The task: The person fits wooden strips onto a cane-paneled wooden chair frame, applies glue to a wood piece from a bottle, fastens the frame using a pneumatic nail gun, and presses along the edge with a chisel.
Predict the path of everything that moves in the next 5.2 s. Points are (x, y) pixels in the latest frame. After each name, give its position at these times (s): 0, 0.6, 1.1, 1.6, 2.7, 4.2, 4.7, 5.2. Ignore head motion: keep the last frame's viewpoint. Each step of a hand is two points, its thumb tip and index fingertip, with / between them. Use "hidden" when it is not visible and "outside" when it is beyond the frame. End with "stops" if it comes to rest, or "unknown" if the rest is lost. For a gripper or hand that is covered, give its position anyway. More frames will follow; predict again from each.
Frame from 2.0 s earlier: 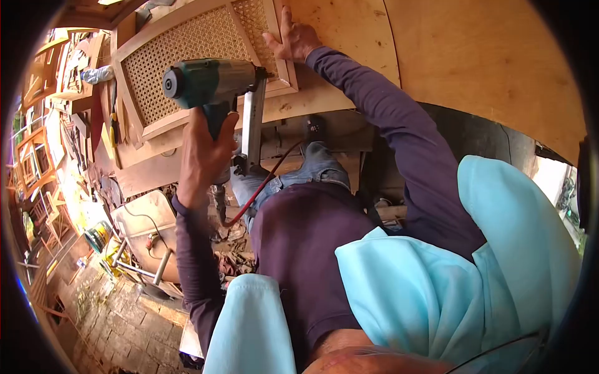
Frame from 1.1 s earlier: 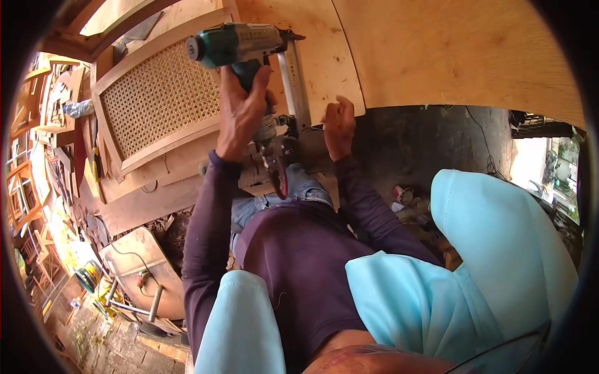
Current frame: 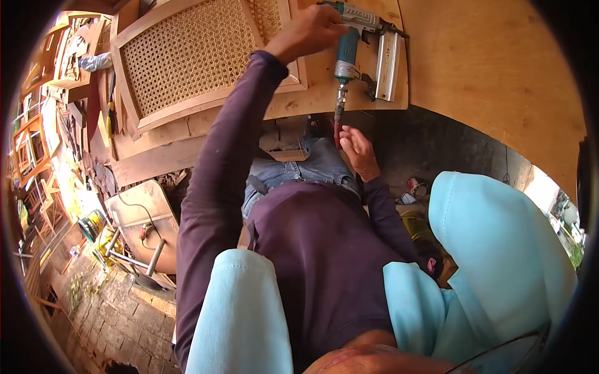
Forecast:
left hand: (342, 32)/(329, 31) (233, 96)/(235, 83) (239, 102)/(245, 88) (295, 118)/(301, 87) (298, 119)/(305, 88) (268, 127)/(266, 118) (124, 164)/(128, 164) (103, 141)/(102, 140)
right hand: (343, 141)/(344, 127) (284, 29)/outside (276, 23)/outside (277, 23)/outside (277, 23)/outside (278, 22)/outside (275, 19)/outside (276, 17)/outside

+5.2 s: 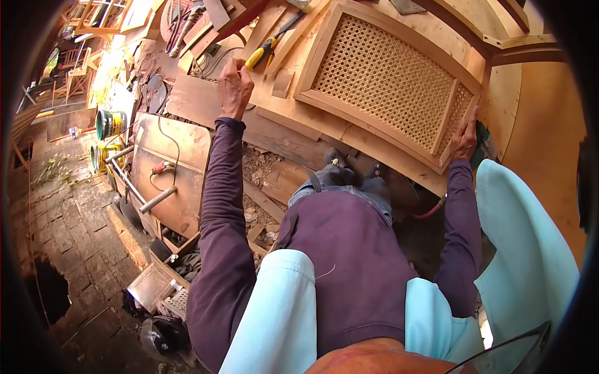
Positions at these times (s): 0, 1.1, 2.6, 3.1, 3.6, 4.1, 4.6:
chisel with yellow and black handle: (269, 44) (271, 44) (413, 188) (429, 191) (435, 195) stops
left hand: (246, 67)/(244, 65) (261, 70)/(255, 67) (401, 199)/(417, 181) (418, 206)/(433, 189) (427, 208)/(440, 192) (428, 206)/(440, 190) (425, 204)/(438, 189)

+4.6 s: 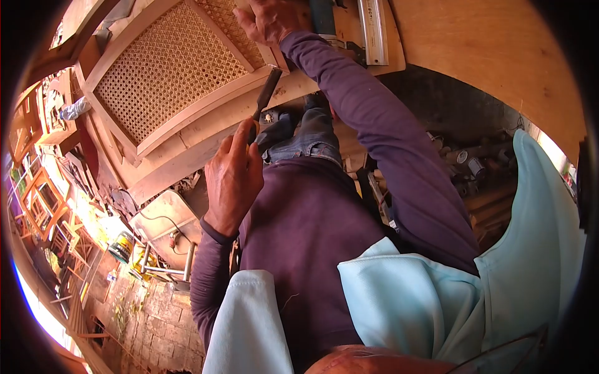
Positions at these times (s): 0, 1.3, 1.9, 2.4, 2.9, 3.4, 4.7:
chisel with yellow and black handle: (255, 122) (252, 122) (253, 121) (262, 126) (250, 122) (239, 118) (239, 117)
left hand: (252, 149)/(249, 120) (251, 149)/(247, 119) (249, 145)/(248, 117) (257, 155)/(254, 123) (248, 148)/(243, 119) (239, 145)/(234, 115) (239, 141)/(235, 112)

